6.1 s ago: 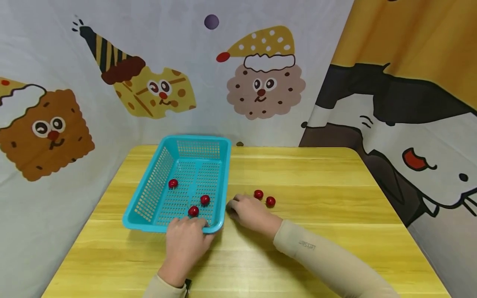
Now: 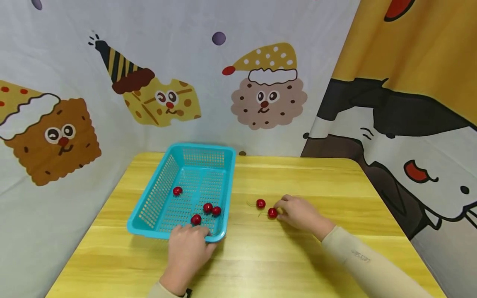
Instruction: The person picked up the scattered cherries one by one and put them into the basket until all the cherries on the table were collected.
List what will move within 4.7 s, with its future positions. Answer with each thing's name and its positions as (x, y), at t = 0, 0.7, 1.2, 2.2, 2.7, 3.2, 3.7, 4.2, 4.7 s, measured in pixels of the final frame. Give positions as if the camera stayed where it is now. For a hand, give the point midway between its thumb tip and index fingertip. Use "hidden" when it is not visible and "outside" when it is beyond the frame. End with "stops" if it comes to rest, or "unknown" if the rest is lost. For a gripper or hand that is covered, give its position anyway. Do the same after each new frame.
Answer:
red cherry: (272, 213) (258, 220) (205, 197) (206, 207) stops
red cherry: (260, 204) (260, 204) (260, 204) (260, 204) (260, 204) (260, 204) (260, 204) (260, 204) (265, 193)
right hand: (277, 214) (256, 222) (203, 199) (203, 206) (203, 206) (223, 180) (277, 186) (263, 204) (261, 196)

